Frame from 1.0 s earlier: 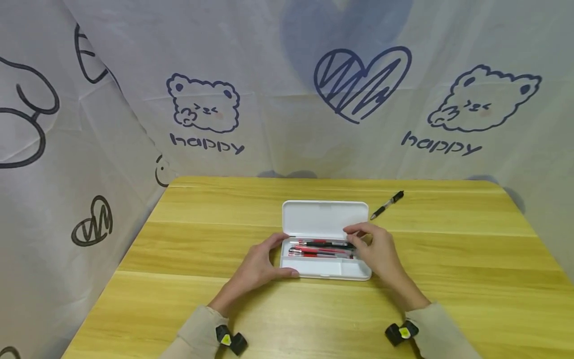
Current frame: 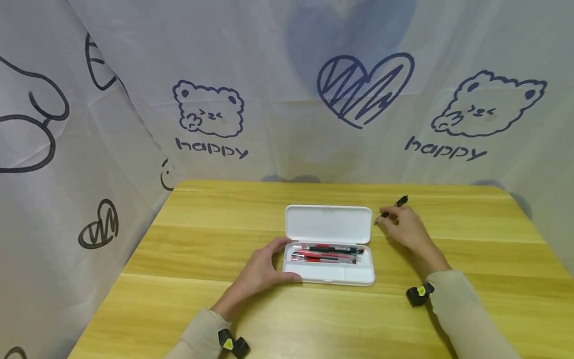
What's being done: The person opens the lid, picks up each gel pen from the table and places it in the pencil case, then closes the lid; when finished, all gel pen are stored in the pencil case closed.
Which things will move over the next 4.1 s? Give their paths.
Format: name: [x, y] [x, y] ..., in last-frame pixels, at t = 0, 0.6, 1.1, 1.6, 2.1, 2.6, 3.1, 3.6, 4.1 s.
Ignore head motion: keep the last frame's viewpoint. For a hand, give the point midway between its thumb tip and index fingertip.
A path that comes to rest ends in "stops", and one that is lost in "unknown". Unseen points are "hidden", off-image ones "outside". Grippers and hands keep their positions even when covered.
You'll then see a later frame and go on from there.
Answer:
black gel pen: [392, 209] [392, 208] [395, 211] [399, 204] [390, 202] [372, 203] [342, 218] [325, 241] [323, 257]
right hand: [374, 212] [381, 218] [394, 220] [397, 215] [391, 210] [375, 213] [356, 226] [342, 239] [339, 248]

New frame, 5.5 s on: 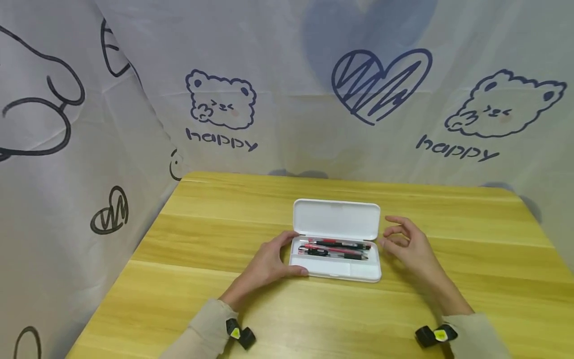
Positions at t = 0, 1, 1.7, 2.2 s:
white plastic pencil case: [335, 245] [336, 253] stops
right hand: [374, 227] [371, 248] [365, 241] [361, 246]

